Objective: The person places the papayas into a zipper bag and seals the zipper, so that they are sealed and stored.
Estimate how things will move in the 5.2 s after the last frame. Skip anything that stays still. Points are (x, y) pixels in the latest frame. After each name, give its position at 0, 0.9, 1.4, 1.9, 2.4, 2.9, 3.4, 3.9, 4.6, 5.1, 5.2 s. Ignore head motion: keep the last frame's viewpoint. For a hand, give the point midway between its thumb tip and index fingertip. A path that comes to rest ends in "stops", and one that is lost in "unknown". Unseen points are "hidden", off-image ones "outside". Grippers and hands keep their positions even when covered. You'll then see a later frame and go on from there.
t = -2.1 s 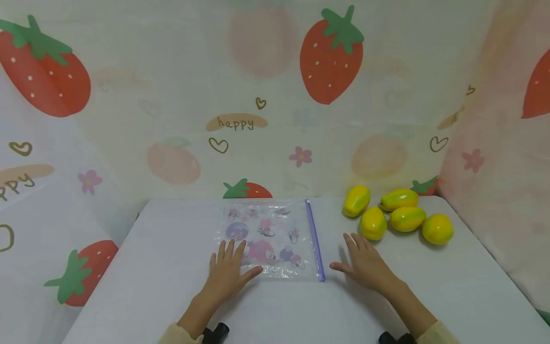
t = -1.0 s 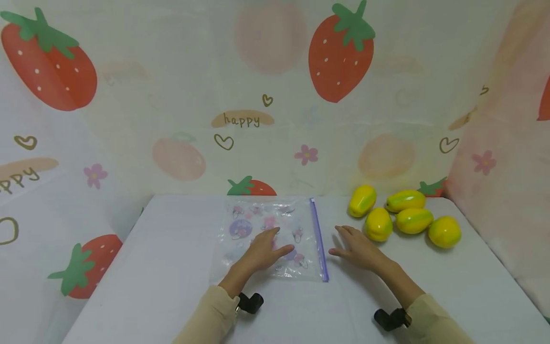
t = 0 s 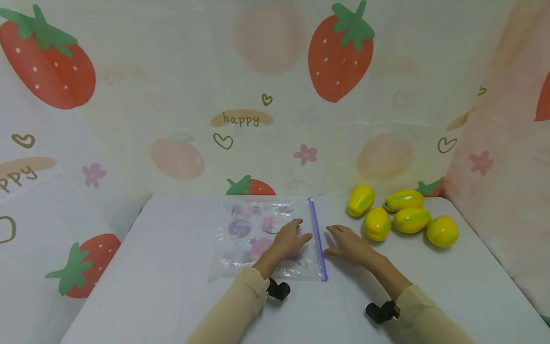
left hand: (301, 224) (310, 228) (308, 229) (306, 227) (305, 234) (304, 235) (302, 235) (302, 239) stops
right hand: (318, 235) (313, 236) (311, 238) (310, 239) (309, 240) (309, 240) (310, 240) (310, 240) (317, 226) (330, 216) (333, 214)

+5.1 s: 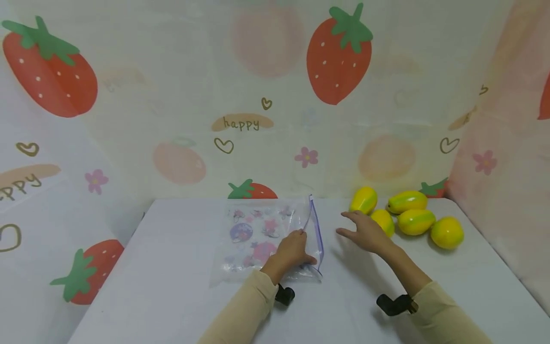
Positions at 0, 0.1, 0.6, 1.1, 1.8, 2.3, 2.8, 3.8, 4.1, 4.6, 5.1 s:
yellow-green papaya: (382, 223) (382, 223) (382, 223) (382, 223) (378, 227) (377, 226) (376, 225) (360, 225) (352, 224) (336, 224) (328, 224)
right hand: (332, 218) (335, 216) (356, 209) (367, 210) (367, 216) (365, 216) (365, 215) (350, 213) (343, 212) (328, 212) (322, 212)

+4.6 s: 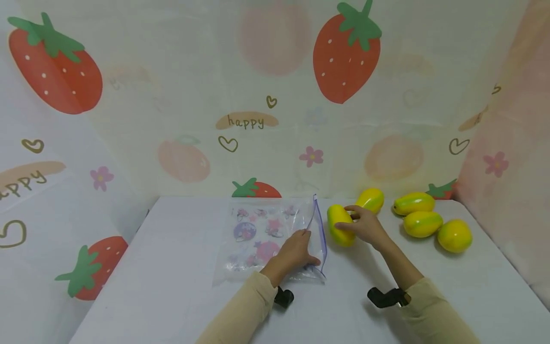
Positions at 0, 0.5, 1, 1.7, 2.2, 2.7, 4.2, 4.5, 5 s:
yellow-green papaya: (341, 226) (333, 225) (324, 223) (322, 224) (322, 225) (322, 225) (315, 223) (311, 219) (306, 220)
left hand: (309, 242) (309, 240) (309, 241) (309, 239) (304, 232) (303, 239) (307, 219) stops
right hand: (333, 212) (326, 212) (318, 211) (317, 212) (317, 212) (316, 212) (312, 219) stops

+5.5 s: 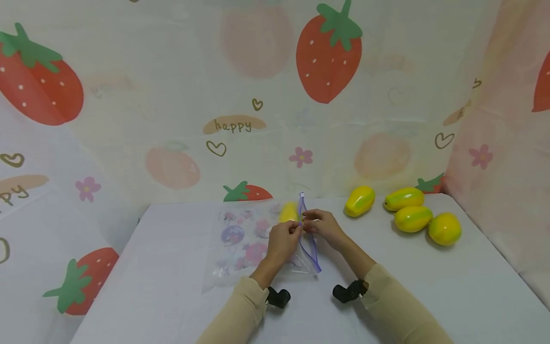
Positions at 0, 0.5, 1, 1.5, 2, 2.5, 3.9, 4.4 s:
right hand: (299, 215) (297, 216) (308, 209) (319, 202) (333, 200) (340, 199) (340, 195) (347, 191)

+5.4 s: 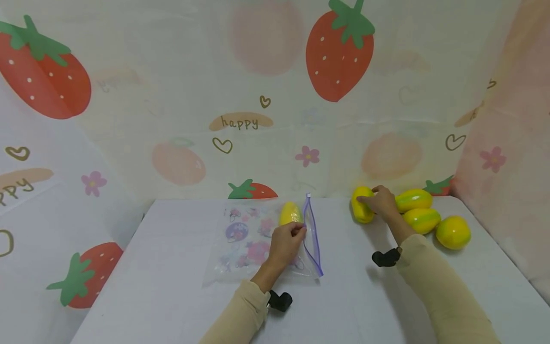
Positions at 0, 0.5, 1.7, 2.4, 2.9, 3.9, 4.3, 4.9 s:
yellow-green papaya: (363, 204) (359, 207) (337, 216) (326, 217) (319, 219) (314, 225) (313, 226) (303, 222)
right hand: (358, 194) (355, 195) (334, 203) (323, 204) (316, 205) (310, 212) (310, 214) (306, 214)

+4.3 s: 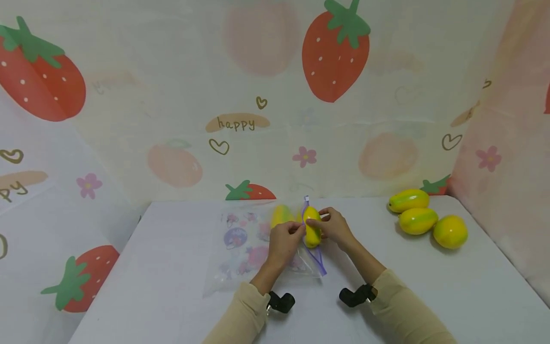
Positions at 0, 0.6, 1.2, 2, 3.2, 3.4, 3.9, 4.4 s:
yellow-green papaya: (311, 226) (301, 223) (291, 219) stops
right hand: (308, 214) (304, 215) (298, 216) (300, 217) (317, 211) (322, 208) (342, 198) (367, 194)

